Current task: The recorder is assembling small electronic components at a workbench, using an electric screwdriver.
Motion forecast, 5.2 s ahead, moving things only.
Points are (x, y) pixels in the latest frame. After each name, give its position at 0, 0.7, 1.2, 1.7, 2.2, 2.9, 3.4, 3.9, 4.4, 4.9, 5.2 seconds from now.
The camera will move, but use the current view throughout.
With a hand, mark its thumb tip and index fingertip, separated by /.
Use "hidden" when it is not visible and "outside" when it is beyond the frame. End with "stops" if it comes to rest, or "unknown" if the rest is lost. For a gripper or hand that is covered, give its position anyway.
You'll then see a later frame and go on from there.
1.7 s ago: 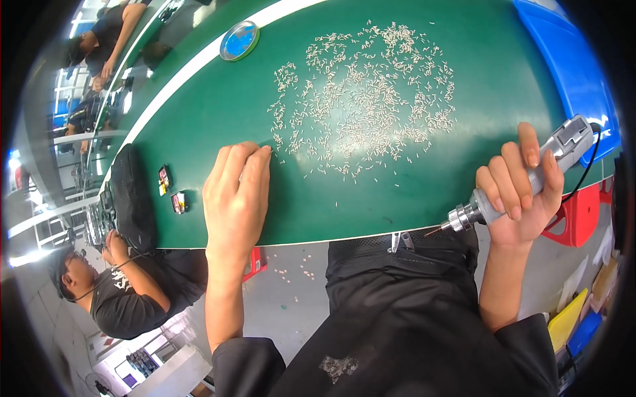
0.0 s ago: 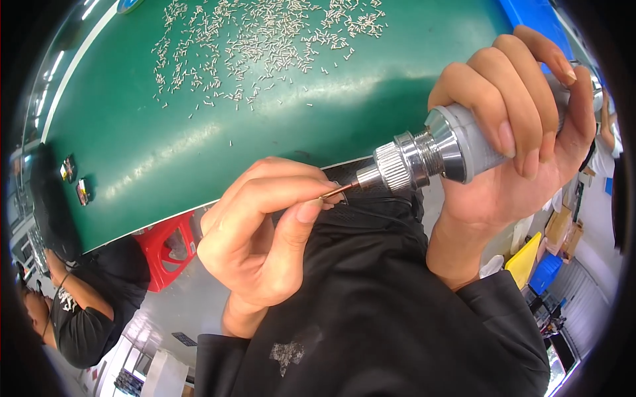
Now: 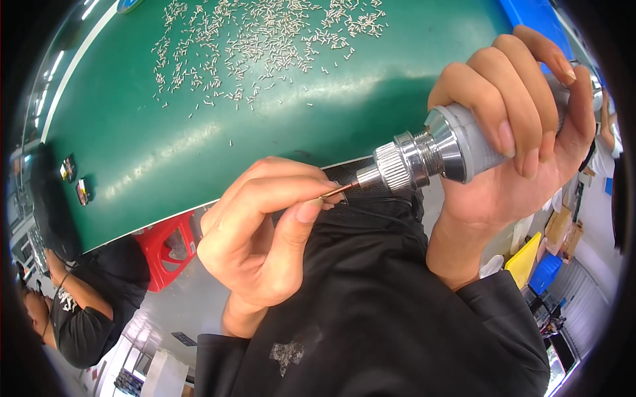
silver-grey electric screwdriver: (472, 139) (464, 134) (485, 72) (487, 68) (489, 74) (447, 85) (350, 162) (321, 186) (328, 130) (269, 96) (213, 110)
small black module with red circuit board: hidden hidden hidden hidden hidden (176, 163) (190, 173) (216, 165) (225, 173) (220, 170) (218, 169)
tiny silver screw: (321, 198) (330, 149) (336, 116) hidden hidden (327, 136) (210, 249) (209, 217) (210, 187) (212, 159) hidden
left hand: (319, 193)/(320, 180) (310, 182)/(318, 169) (134, 133)/(124, 131) unknown
right hand: (584, 79)/(569, 86) (552, 76)/(538, 81) (519, 49)/(509, 46) (479, 51)/(467, 57) (472, 59)/(462, 68) (505, 37)/(493, 40) (366, 141)/(344, 151) (258, 204)/(259, 197) outside/(434, 6) unknown

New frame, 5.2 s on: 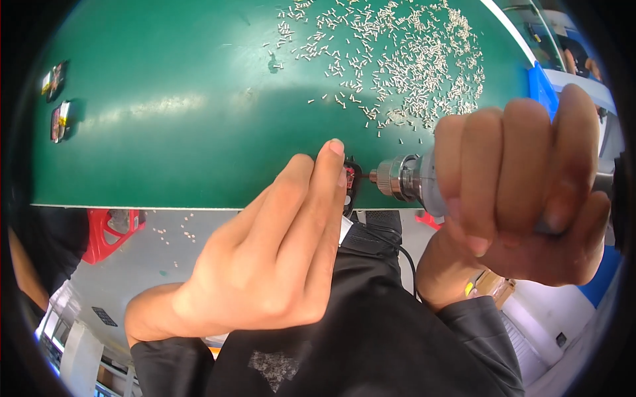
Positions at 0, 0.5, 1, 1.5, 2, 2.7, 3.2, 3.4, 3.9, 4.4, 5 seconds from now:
silver-grey electric screwdriver: (492, 181) (560, 217) (521, 183) (514, 189) (517, 227) (510, 220) (527, 214) (524, 225) (528, 223) (513, 181) (517, 187)
small black module with red circuit board: (350, 186) (341, 193) (73, 81) stops
tiny silver screw: hidden hidden hidden hidden (424, 231) (424, 216) hidden hidden hidden hidden hidden
left hand: (301, 193)/(325, 169) (285, 208)/(322, 168) (154, 132)/(164, 80) (267, 150)/(297, 145) (425, 225)/(418, 221) (426, 213)/(417, 217) (420, 205)/(414, 213) (420, 218)/(419, 225) (438, 200)/(443, 179) outside unknown
right hand: (606, 225)/(566, 201) (591, 225)/(548, 204) (552, 169)/(540, 170) (543, 175)/(533, 179) (577, 219)/(572, 225) (569, 216)/(564, 219) (548, 203)/(543, 207) (542, 208)/(538, 216) (551, 207)/(546, 213) (527, 173)/(522, 173) (524, 182)/(514, 181)

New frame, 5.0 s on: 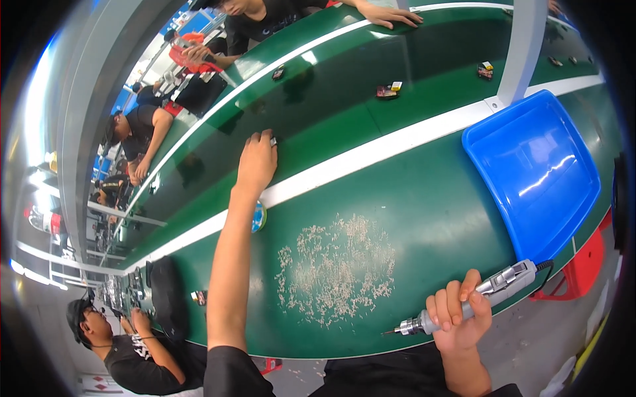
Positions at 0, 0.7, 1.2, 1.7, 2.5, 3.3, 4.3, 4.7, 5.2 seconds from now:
silver-grey electric screwdriver: (467, 303) (444, 316) (368, 361) (363, 361) (360, 337) (317, 353) (443, 316) (442, 318) (420, 346)
small black module with red circuit board: (272, 142) (300, 341) (326, 344) (330, 344) (331, 346) (332, 349) (223, 316) stops
tiny silver screw: hidden (385, 338) hidden hidden (330, 341) hidden hidden hidden hidden
left hand: (272, 147)/(268, 131) (301, 346)/(299, 330) (326, 342)/(324, 333) (328, 353)/(326, 339) (329, 352)/(330, 338) (335, 354)/(334, 339) (273, 301)/(273, 295) (300, 335)/(297, 334) (339, 355)/(347, 353)
right hand: (477, 293)/(466, 297) (479, 288)/(468, 298) (349, 363)/(348, 363) (365, 363)/(361, 363) (361, 341)/(350, 336) (313, 367)/(318, 356) (474, 292)/(458, 306) (471, 293)/(451, 308) (472, 324)/(453, 332)

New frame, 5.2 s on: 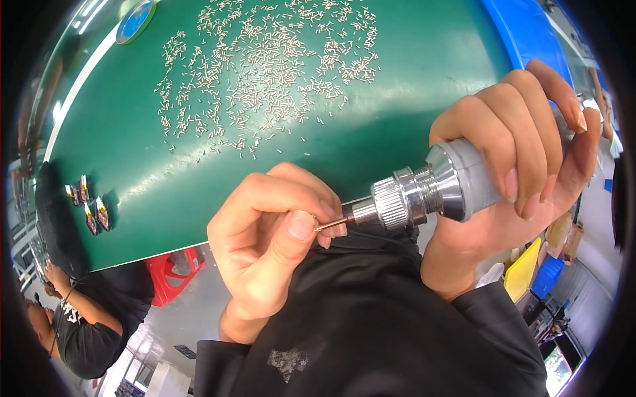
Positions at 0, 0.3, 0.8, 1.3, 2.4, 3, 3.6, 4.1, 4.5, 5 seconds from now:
silver-grey electric screwdriver: (479, 174) (488, 172) (485, 180) (487, 174) (479, 121) (466, 112) (395, 201) (385, 223) (386, 214) (397, 215)
small black module with red circuit board: hidden hidden hidden hidden outside (159, 156) (275, 197) (298, 201) (298, 198) (305, 198)
tiny silver screw: (316, 229) (324, 227) (329, 221) hidden hidden (328, 172) hidden hidden hidden hidden
left hand: (304, 218)/(318, 210) (316, 229)/(323, 218) (324, 220)/(329, 221) (350, 209)/(347, 201) outside (148, 172)/(149, 118) (254, 220)/(255, 181) (272, 227)/(272, 187) (270, 225)/(277, 191) (281, 218)/(275, 190)
right hand: (592, 116)/(574, 126) (595, 122)/(583, 130) (600, 140)/(585, 147) (584, 126)/(568, 138) (469, 106)/(457, 117) (500, 83)/(485, 93) (409, 184)/(388, 194) (335, 240)/(328, 238) (342, 229)/(327, 232) (363, 232)/(351, 229)

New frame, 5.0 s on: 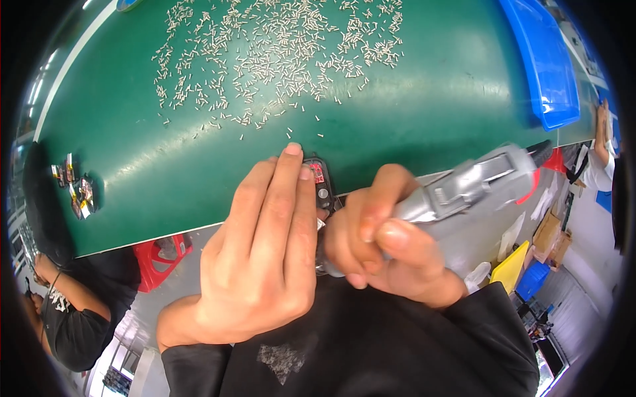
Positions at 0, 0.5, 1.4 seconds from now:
silver-grey electric screwdriver: (427, 208) (478, 162) (425, 154)
left hand: (290, 205)/(287, 174) (285, 217)/(301, 173) (300, 213)/(307, 177)

